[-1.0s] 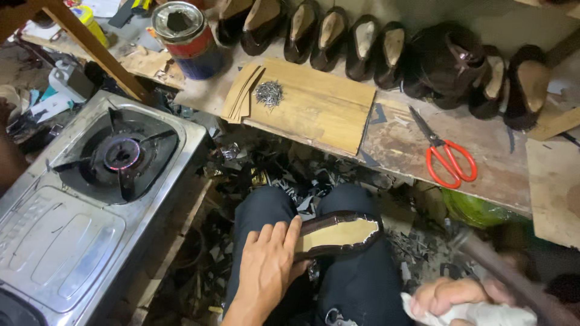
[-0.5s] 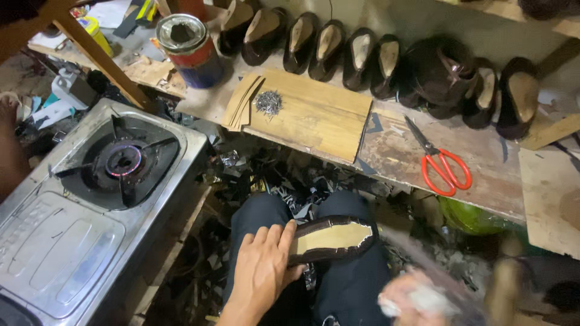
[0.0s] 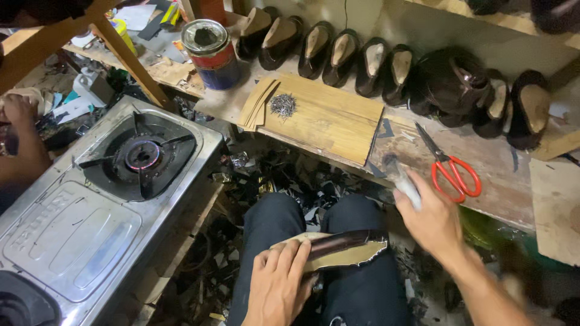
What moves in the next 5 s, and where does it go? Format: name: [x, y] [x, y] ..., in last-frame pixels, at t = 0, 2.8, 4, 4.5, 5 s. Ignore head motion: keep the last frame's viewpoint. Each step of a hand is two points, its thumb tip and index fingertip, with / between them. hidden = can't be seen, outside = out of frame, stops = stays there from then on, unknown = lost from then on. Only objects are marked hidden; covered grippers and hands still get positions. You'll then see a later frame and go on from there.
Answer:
dark brown shoe on a last: [326, 253] [308, 256] [322, 241] [316, 250] [318, 248]
hammer with white-wrapped handle: [406, 185] [392, 173] [392, 173] [392, 173] [384, 171]
tan cardboard strip: hidden [202, 132] [323, 236] [317, 241] [317, 241]
left hand: [311, 285]/[306, 241] [186, 158]/[187, 157] [276, 234]/[280, 224] [288, 245]/[281, 228] [289, 246]/[282, 233]
right hand: [401, 197]/[412, 175] [335, 248]/[333, 240] [363, 235]/[359, 226] [344, 239]/[342, 232] [373, 184]/[382, 165]

